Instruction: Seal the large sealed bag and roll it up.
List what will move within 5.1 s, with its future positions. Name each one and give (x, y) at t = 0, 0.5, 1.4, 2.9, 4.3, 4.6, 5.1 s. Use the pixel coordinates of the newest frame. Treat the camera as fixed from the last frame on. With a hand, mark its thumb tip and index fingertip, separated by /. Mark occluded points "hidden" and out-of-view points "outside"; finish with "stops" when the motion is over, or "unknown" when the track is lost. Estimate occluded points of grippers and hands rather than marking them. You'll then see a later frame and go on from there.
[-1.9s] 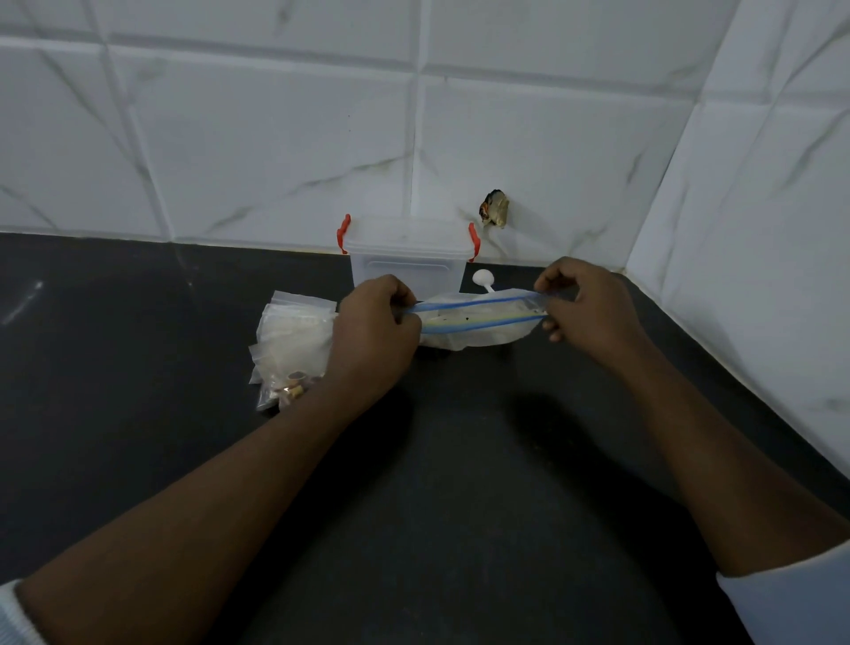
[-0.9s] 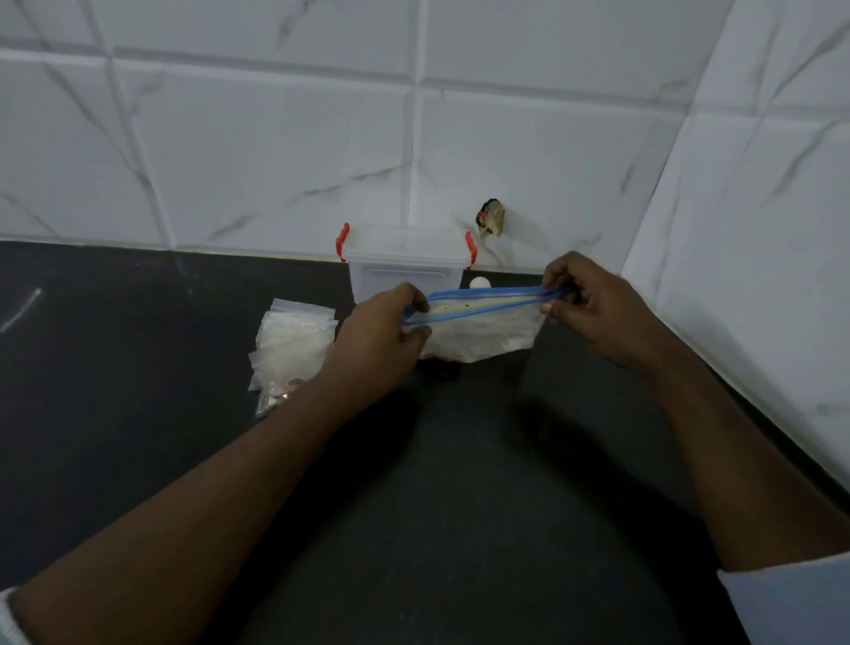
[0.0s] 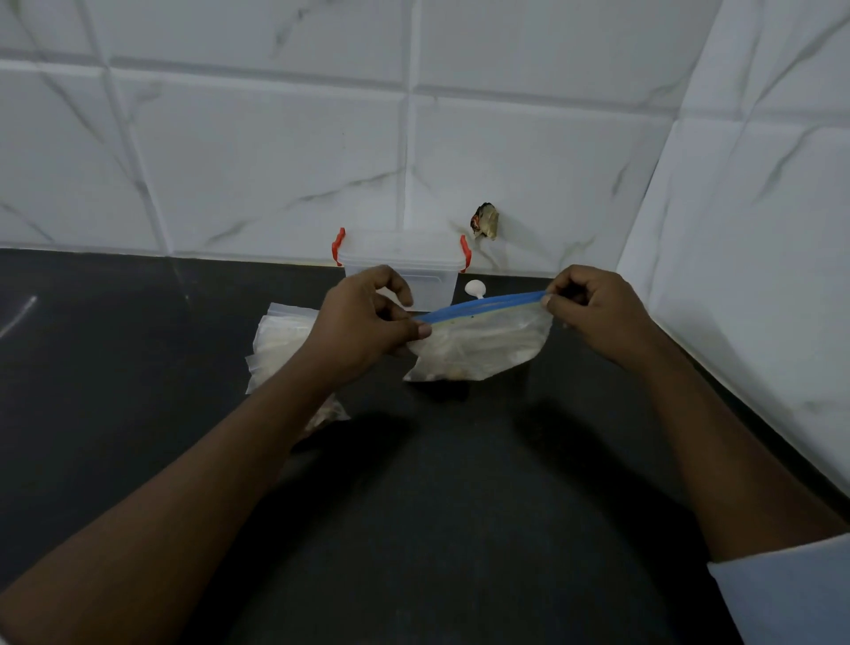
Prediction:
large clear zip bag with blue seal: (478, 340) (479, 345) (467, 337) (472, 326) (485, 318) (470, 326) (505, 335)
left hand: (427, 329)/(410, 311) (411, 313)/(399, 323) (492, 282)/(492, 281) (490, 242)/(490, 245) (417, 328)/(406, 289) (430, 309)/(410, 264) (450, 356)/(439, 324)
right hand: (547, 300)/(547, 302) (542, 297)/(554, 284) (522, 302)/(520, 302) (526, 293)/(517, 292) (530, 292)/(527, 280) (458, 291)/(436, 262) (449, 275)/(449, 280)

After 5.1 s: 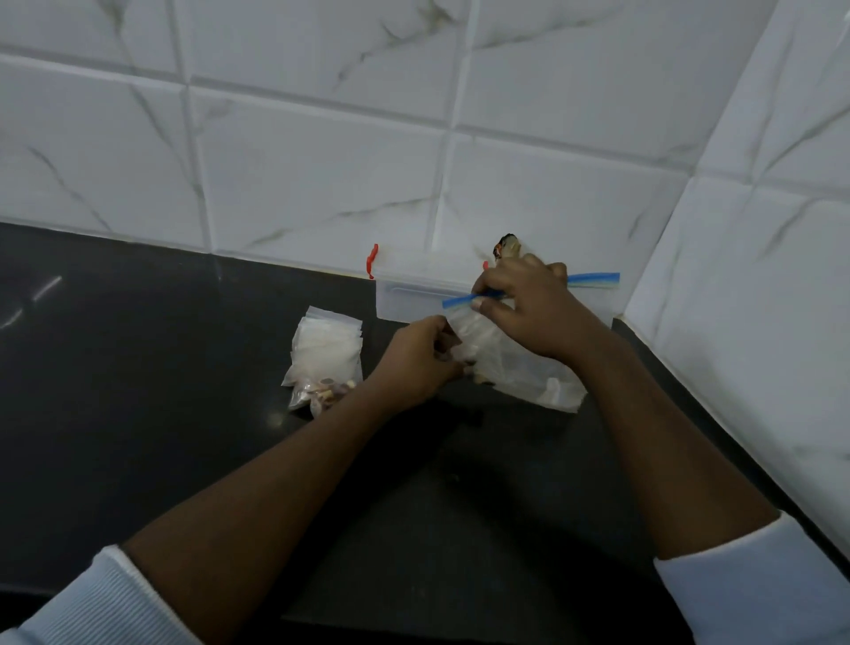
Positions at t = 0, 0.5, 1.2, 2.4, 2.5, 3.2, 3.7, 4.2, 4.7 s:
large clear zip bag with blue seal: (522, 356) (514, 319) (503, 402) (495, 424) (494, 412) (515, 410) (510, 421) (509, 422) (498, 404)
left hand: (470, 370)/(461, 341) (449, 355)/(447, 340) (416, 361)/(426, 338) (493, 412)/(463, 353) (486, 398)/(457, 344) (499, 428)/(500, 370) (485, 466)/(497, 393) (484, 462)/(495, 391) (482, 441)/(490, 370)
right hand: (476, 297)/(476, 302) (525, 266)/(516, 258) (500, 452)/(476, 450) (500, 396)/(494, 361) (503, 386)/(500, 355) (537, 397)/(524, 355) (560, 450)/(540, 378) (585, 450)/(563, 452) (583, 452)/(559, 435)

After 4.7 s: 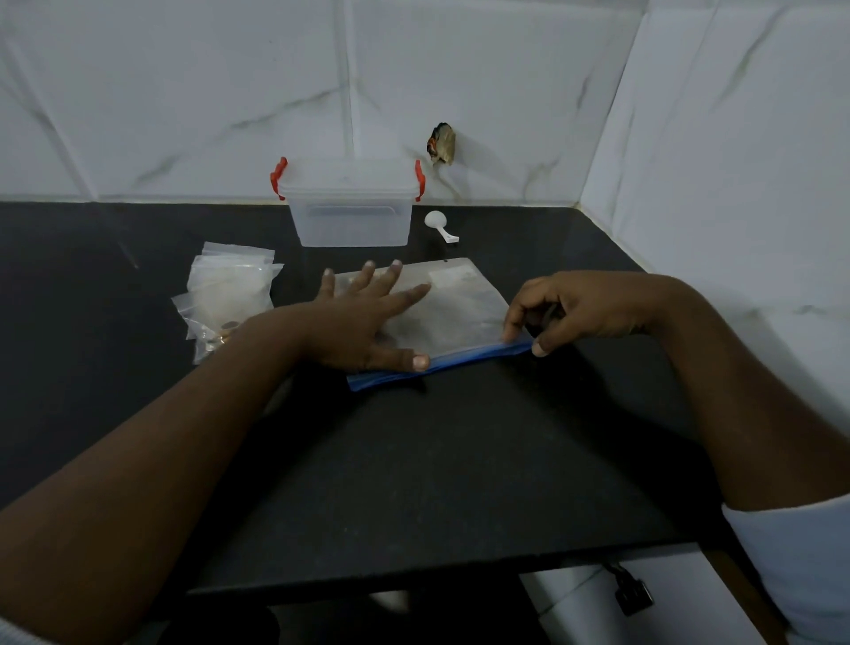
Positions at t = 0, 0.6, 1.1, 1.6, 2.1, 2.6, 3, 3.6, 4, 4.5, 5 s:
large clear zip bag with blue seal: (438, 319) (427, 318) (415, 318) (414, 315) (421, 320) (421, 319) (416, 317) (416, 321) (417, 319) (418, 321) (430, 308)
left hand: (422, 362)/(428, 283) (460, 302)/(456, 311) (457, 295)/(457, 306) (456, 292)/(456, 305) (469, 282)/(463, 299) (471, 278)/(469, 290) (469, 282)/(465, 291) (457, 302)/(463, 273) (461, 299)/(464, 273) (451, 310)/(452, 277) (432, 312)/(437, 274)
right hand: (534, 355)/(507, 341) (498, 275)/(496, 272) (493, 273)/(488, 280) (489, 271)/(488, 282) (490, 265)/(487, 277) (488, 264)/(485, 272) (486, 268)/(485, 279) (482, 275)/(477, 279) (483, 276)/(476, 278) (486, 286)/(480, 280) (491, 283)/(486, 282)

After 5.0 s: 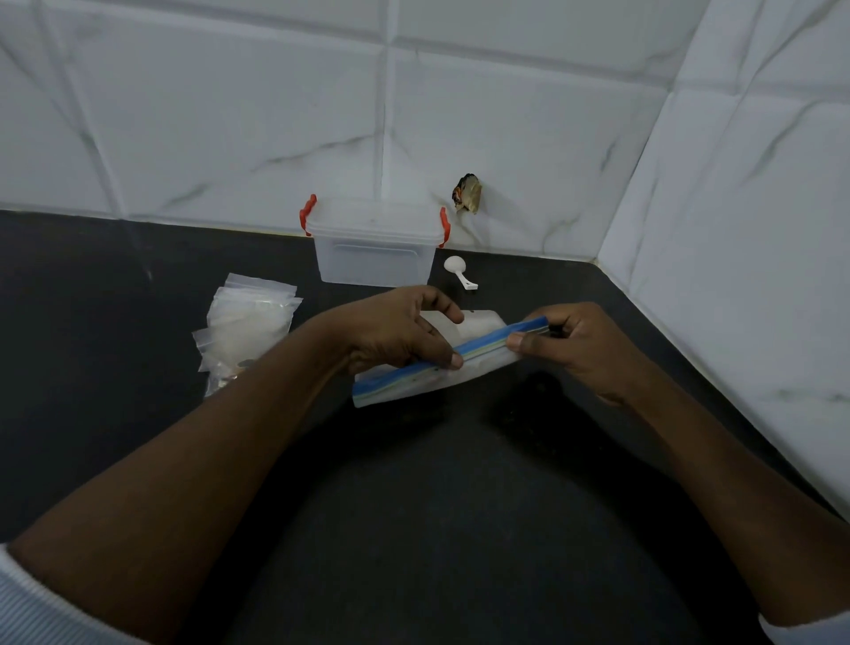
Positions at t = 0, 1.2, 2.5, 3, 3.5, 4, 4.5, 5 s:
large clear zip bag with blue seal: (449, 359) (448, 361) (417, 361) (415, 360) (436, 359) (440, 356) (450, 371) (449, 367)
left hand: (451, 364)/(458, 324) (424, 387)/(425, 346) (393, 403)/(405, 393) (410, 389)/(407, 397) (405, 391)/(392, 392) (387, 401)/(377, 395) (387, 408)/(385, 408) (406, 422)/(408, 404)
right hand: (513, 340)/(508, 338) (524, 345)/(519, 345) (428, 386)/(421, 379) (430, 373)/(430, 377) (487, 369)/(485, 369) (538, 387)/(537, 392) (545, 403)/(549, 395) (542, 405)/(529, 401)

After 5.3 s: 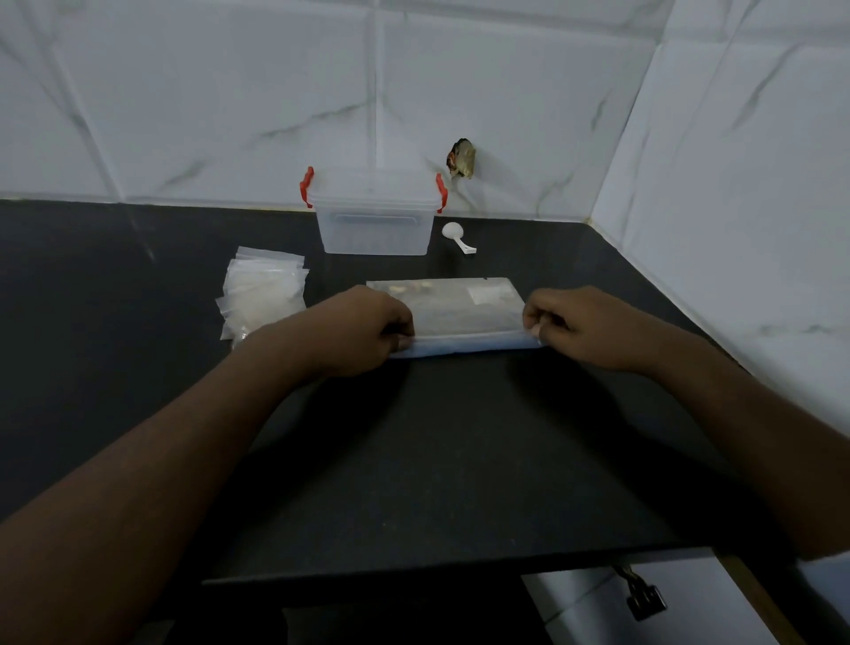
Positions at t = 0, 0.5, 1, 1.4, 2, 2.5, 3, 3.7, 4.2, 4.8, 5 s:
large clear zip bag with blue seal: (454, 317) (445, 306) (438, 305) (436, 301) (428, 301) (431, 302) (439, 291) (569, 304) (609, 281) (656, 133) (670, 93)
left hand: (407, 342)/(411, 342) (413, 352)/(404, 340) (401, 322)/(397, 319) (406, 333)/(399, 330) (405, 326)/(393, 313) (395, 314)/(392, 303) (387, 279)/(391, 270) (512, 265)/(510, 263) (574, 260)/(568, 260) (589, 287)/(576, 263) (594, 283)/(579, 256)
right hand: (544, 327)/(531, 331) (535, 330)/(517, 333) (516, 318)/(519, 315) (520, 331)/(517, 327) (517, 324)/(516, 321) (518, 309)/(515, 311) (526, 302)/(520, 301) (613, 343)/(608, 347) (637, 314)/(638, 334) (575, 354)/(589, 321) (580, 349)/(592, 322)

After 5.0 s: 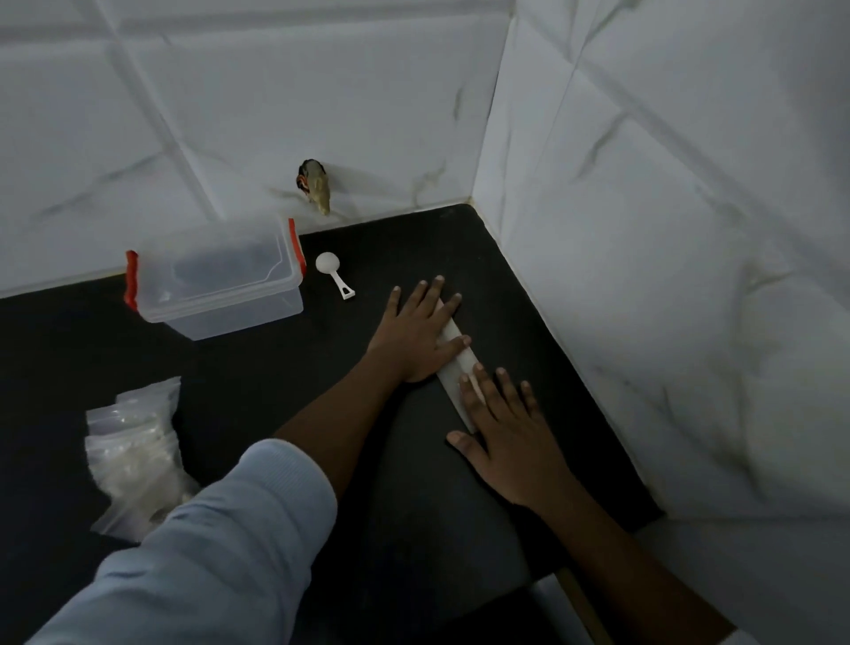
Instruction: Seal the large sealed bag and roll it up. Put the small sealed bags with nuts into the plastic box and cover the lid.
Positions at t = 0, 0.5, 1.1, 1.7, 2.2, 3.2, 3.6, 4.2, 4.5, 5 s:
large clear zip bag with blue seal: (461, 371) (458, 352) stops
clear plastic box with red latches: (223, 295) (223, 295) (242, 294) (310, 376) (312, 370) (315, 372) (317, 370) (313, 383) (298, 361) (298, 361)
clear plastic box lid: (215, 267) (215, 267) (226, 263) (304, 367) (308, 366) (311, 368) (314, 365) (305, 370) (326, 442) (338, 493)
left hand: (466, 336)/(455, 291) (423, 342)/(412, 292) (145, 284)/(132, 285) (261, 363)/(203, 335) (329, 365)/(293, 312) (336, 417)/(306, 316) (335, 409)/(316, 308) (343, 432)/(315, 323) (217, 438)/(200, 435) (245, 501)/(244, 495)
right hand: (452, 430)/(467, 377) (451, 418)/(461, 360) (274, 246)/(282, 238) (367, 320)/(371, 323) (385, 306)/(400, 287) (379, 317)/(361, 323) (363, 331)/(359, 320) (376, 316)/(368, 317) (399, 376)/(384, 377) (397, 439)/(405, 452)

